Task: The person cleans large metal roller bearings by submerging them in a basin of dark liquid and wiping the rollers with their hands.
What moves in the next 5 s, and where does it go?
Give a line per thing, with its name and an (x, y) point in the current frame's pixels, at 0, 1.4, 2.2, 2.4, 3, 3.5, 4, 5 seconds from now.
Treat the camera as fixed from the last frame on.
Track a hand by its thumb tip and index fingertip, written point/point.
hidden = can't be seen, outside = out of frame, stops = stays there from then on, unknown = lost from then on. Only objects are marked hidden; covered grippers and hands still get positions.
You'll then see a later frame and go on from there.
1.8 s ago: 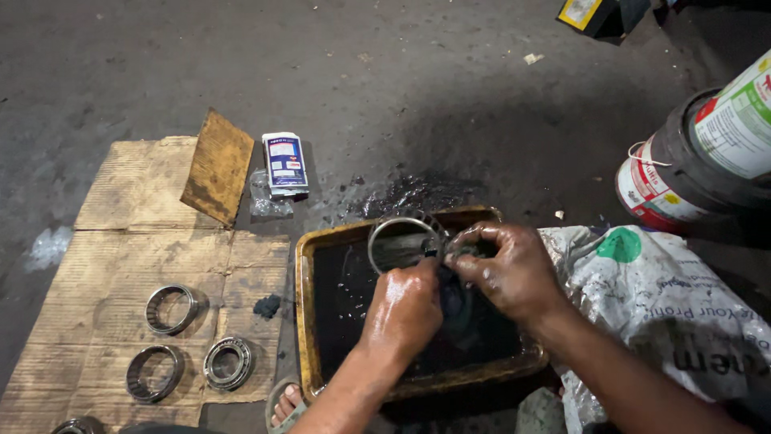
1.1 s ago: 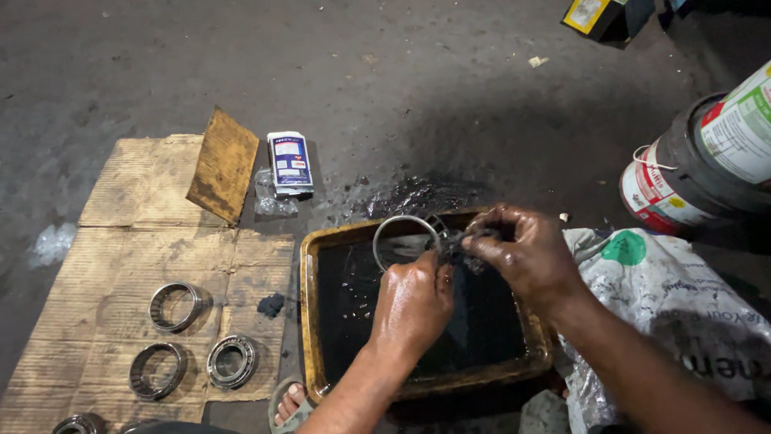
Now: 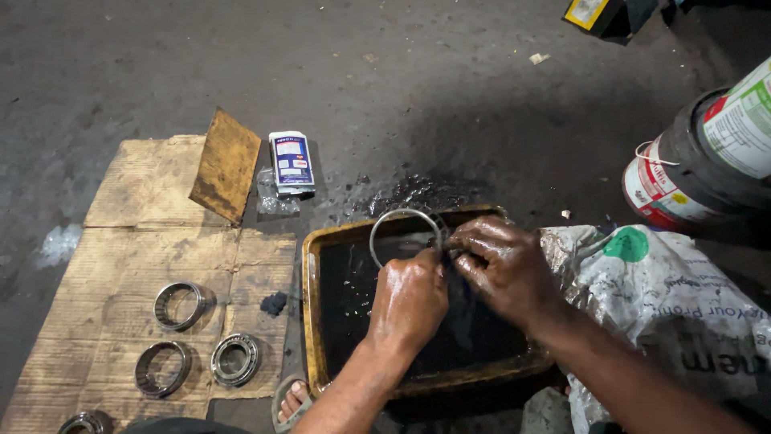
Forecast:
metal bearing cage ring: (407, 240) (411, 240) (421, 239) (421, 239) (423, 243) (418, 241) (424, 243) (419, 238)
small dark oily rag: (461, 254) (467, 251) (470, 253) (469, 252) (466, 250) (466, 257) (479, 249) (471, 254)
left hand: (438, 267)/(440, 265) (438, 274)/(437, 264) (447, 278)/(447, 272) (436, 282)/(440, 270) (448, 273)/(450, 260) (442, 268)/(447, 259) (446, 280)/(448, 264) (445, 267)/(450, 257)
right hand: (453, 260)/(451, 242) (464, 262)/(458, 244) (472, 263)/(467, 244) (471, 268)/(465, 244) (464, 260)/(455, 236) (461, 262)/(455, 242) (468, 254)/(467, 237) (465, 256)/(458, 238)

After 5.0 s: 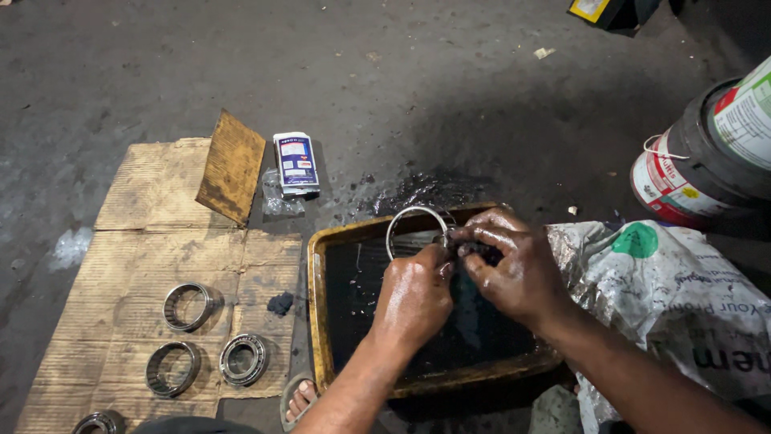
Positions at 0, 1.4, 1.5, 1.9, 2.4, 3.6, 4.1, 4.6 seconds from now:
small dark oily rag: (471, 251) (466, 246) (467, 247) (453, 252) (463, 246) (467, 240) (479, 240) (477, 237)
left hand: (445, 265)/(450, 254) (427, 282)/(432, 273) (426, 282)/(432, 273) (432, 278)/(435, 267) (437, 276)/(448, 257) (445, 276)/(454, 260) (433, 283)/(448, 261) (452, 273)/(447, 269)
right hand: (464, 253)/(457, 235) (453, 254)/(452, 245) (455, 256)/(456, 247) (456, 263)/(448, 246) (462, 247)/(459, 236) (465, 240)/(462, 231) (487, 233)/(479, 225) (461, 243)/(463, 233)

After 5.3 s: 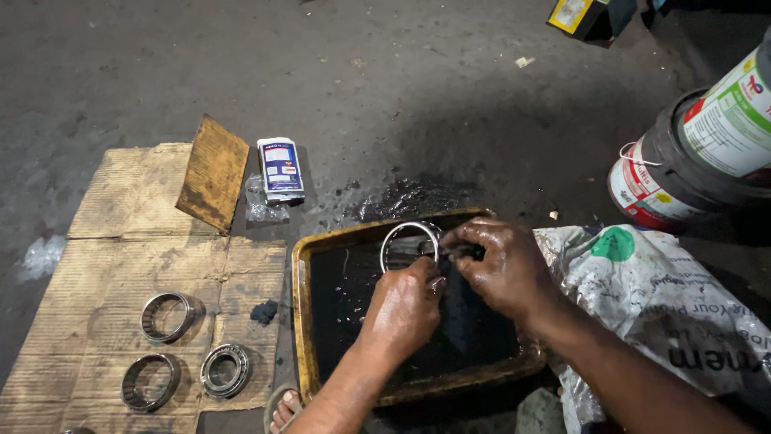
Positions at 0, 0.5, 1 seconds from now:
small dark oily rag: (460, 251) (450, 262) (460, 242)
left hand: (438, 283)/(436, 274) (421, 291)/(427, 279) (427, 285)/(440, 260)
right hand: (457, 262)/(444, 243) (461, 262)/(448, 251) (466, 243)/(467, 229)

